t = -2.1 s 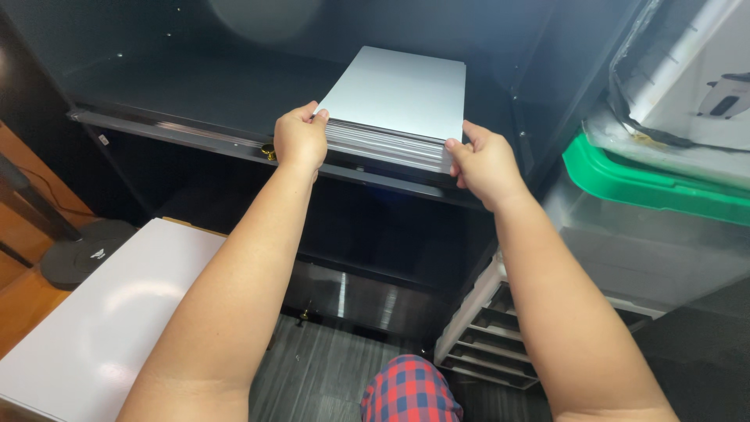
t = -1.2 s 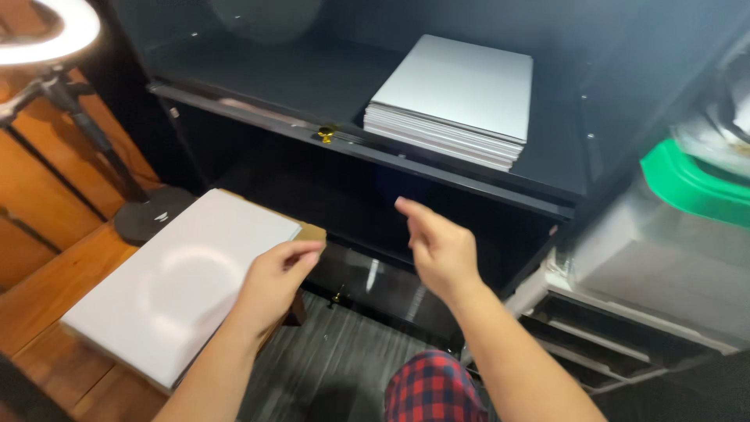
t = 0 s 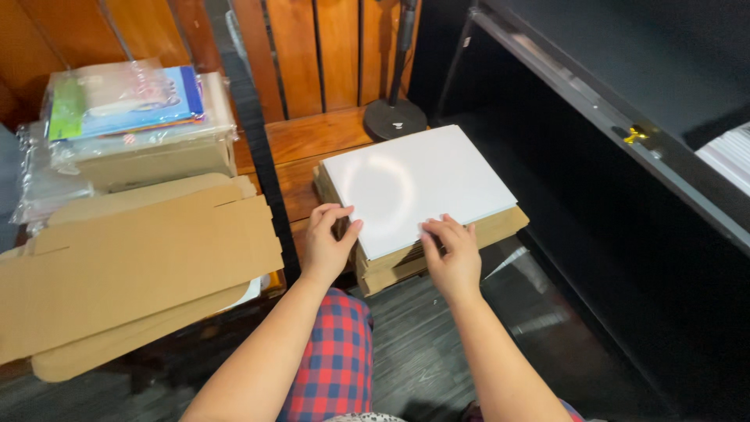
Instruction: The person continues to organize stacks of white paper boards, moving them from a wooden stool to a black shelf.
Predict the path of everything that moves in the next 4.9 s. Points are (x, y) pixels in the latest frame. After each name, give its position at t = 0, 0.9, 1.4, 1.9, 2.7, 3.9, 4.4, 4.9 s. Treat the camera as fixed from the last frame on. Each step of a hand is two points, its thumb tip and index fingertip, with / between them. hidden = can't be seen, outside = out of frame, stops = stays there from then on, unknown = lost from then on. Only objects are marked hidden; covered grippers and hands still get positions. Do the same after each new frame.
white paper board: (418, 185) (418, 185) (418, 185) (418, 186) (418, 185) (420, 182) (421, 191) (434, 200)
left hand: (363, 227)/(354, 214) (353, 201)/(335, 184) (348, 182)/(335, 159) (346, 180)/(332, 160) (339, 166)/(334, 162) (377, 232)/(373, 229) (372, 228)/(360, 221) (354, 207)/(345, 193)
right hand: (422, 243)/(423, 235) (427, 241)/(426, 236) (429, 242)/(427, 236) (429, 242)/(427, 237) (428, 247)/(428, 238) (387, 240)/(388, 257) (400, 262)/(402, 275) (447, 284)/(448, 294)

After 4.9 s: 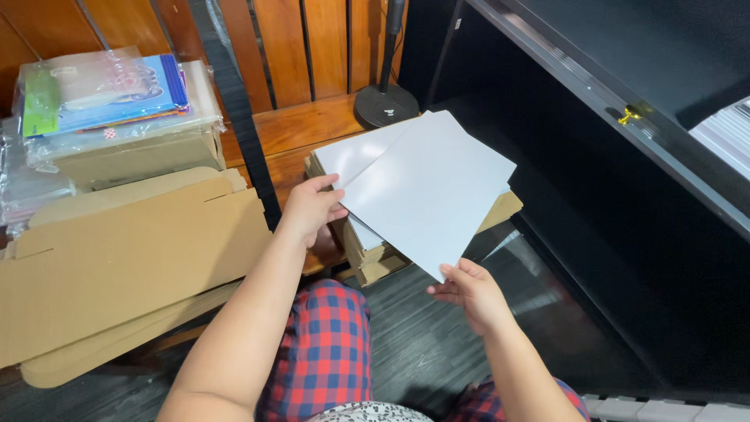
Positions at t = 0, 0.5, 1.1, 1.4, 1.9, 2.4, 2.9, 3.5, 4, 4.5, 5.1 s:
white paper board: (428, 188) (445, 181) (447, 181) (449, 177) (454, 140) (582, 70) outside outside outside outside outside
left hand: (346, 197)/(337, 183) (380, 229)/(376, 214) (386, 225)/(379, 211) (385, 221)/(382, 204) (379, 202)/(375, 169) (475, 145)/(476, 96) (673, 111)/(671, 81) outside outside outside outside/(739, 102)
right hand: (442, 272)/(443, 281) (494, 253)/(494, 251) (496, 248)/(497, 243) (500, 245)/(503, 235) (516, 228)/(519, 203) (664, 202)/(676, 160) outside outside outside outside outside

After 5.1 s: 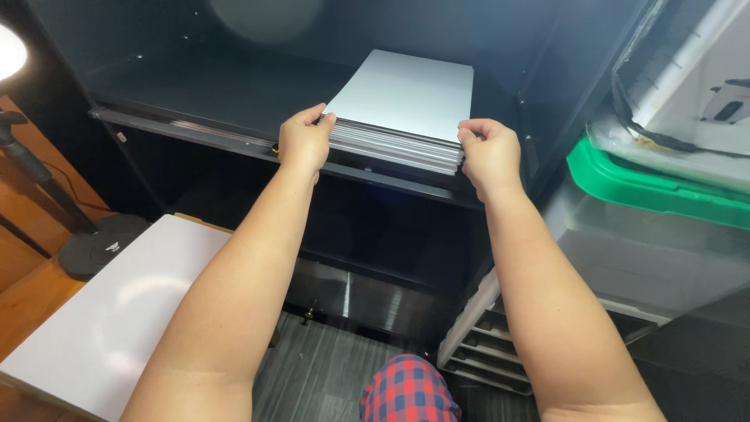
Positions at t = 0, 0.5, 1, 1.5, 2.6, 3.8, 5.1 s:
white paper board: (409, 91) (380, 96) stops
white paper board: (117, 314) (117, 314) (117, 314) (117, 314) (117, 314) (109, 317) (131, 322)
left hand: (331, 122)/(323, 114) (271, 193)/(273, 178) (108, 371)/(103, 356) (138, 393)/(136, 371) (147, 419)/(129, 392) (60, 394)/(76, 394) (64, 410)/(51, 405)
right hand: (465, 140)/(464, 133) (448, 156)/(447, 144) (293, 249)/(287, 241) (185, 377)/(173, 364) (179, 374)/(180, 353) (130, 387)/(145, 376) (217, 370)/(221, 364)

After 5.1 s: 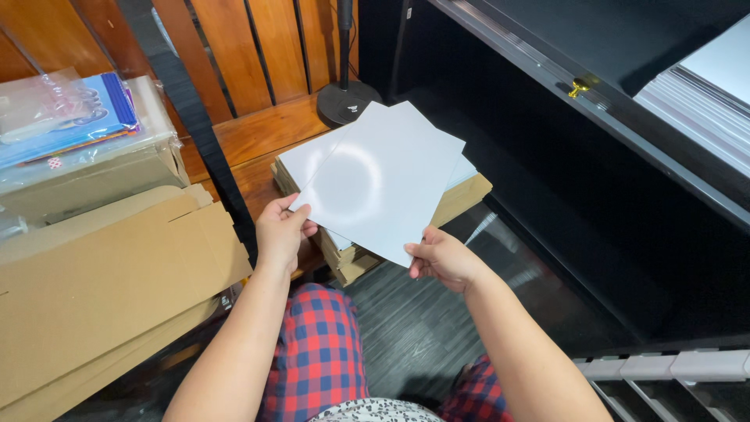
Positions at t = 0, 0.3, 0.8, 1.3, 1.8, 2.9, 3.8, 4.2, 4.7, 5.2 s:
white paper board: (381, 178) (381, 177) (390, 175) (391, 174) (396, 168) (391, 170) (435, 92) (638, 41) outside outside
left hand: (307, 213)/(298, 204) (316, 224)/(306, 216) (328, 225)/(318, 211) (329, 224)/(321, 210) (335, 211)/(327, 193) (331, 222)/(320, 205) (347, 166)/(343, 128) (520, 101)/(521, 43) (700, 60)/(689, 34) outside/(739, 28)
right hand: (407, 252)/(408, 250) (420, 244)/(423, 247) (438, 233)/(440, 229) (441, 239)/(440, 234) (456, 228)/(457, 213) (441, 234)/(444, 226) (503, 187)/(514, 160) (691, 178)/(710, 141) outside outside

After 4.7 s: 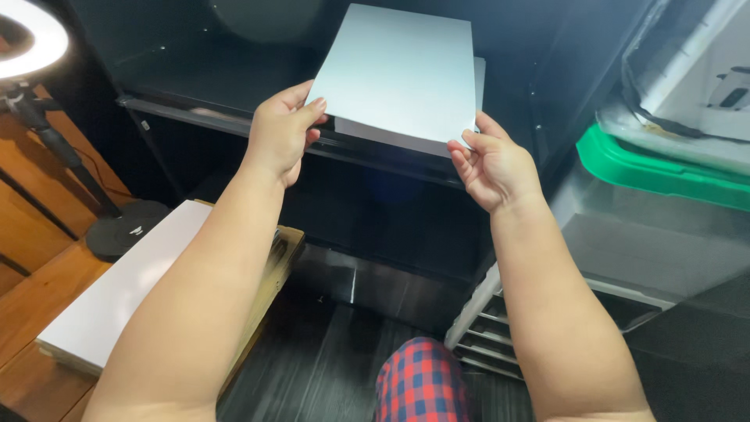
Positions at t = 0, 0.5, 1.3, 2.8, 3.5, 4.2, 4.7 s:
white paper board: (401, 70) (422, 70) (419, 80) (419, 84) (419, 86) (410, 88) (410, 88)
left hand: (326, 108)/(317, 92) (358, 83)/(351, 76) (356, 90)/(349, 87) (350, 103)/(346, 97) (347, 108)/(342, 103) (349, 142)/(349, 108) (284, 258)/(283, 240)
right hand: (466, 139)/(469, 119) (479, 112)/(485, 97) (475, 111)/(482, 101) (480, 124)/(477, 115) (477, 130)/(476, 124) (467, 152)/(473, 130) (442, 170)/(458, 145)

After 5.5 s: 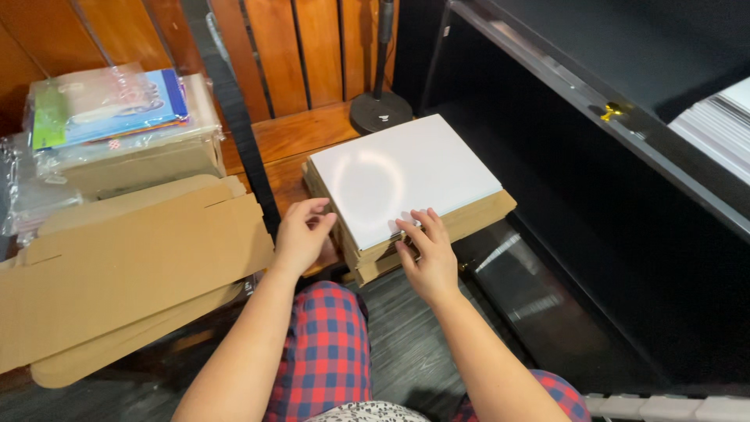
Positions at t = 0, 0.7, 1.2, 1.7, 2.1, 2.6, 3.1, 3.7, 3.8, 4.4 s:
left hand: (336, 222)/(328, 206) (347, 214)/(334, 202) (338, 183)/(317, 158) (339, 182)/(319, 153) (330, 165)/(316, 156) (354, 223)/(352, 220) (358, 227)/(353, 224) (350, 223)/(346, 219) (341, 216)/(336, 211) (335, 204)/(327, 195)
right hand: (402, 249)/(401, 230) (401, 251)/(400, 230) (402, 253)/(401, 231) (403, 252)/(403, 230) (402, 255)/(402, 232) (400, 246)/(400, 249) (364, 235)/(357, 245) (380, 255)/(380, 268) (387, 261)/(387, 273) (422, 269)/(414, 277)

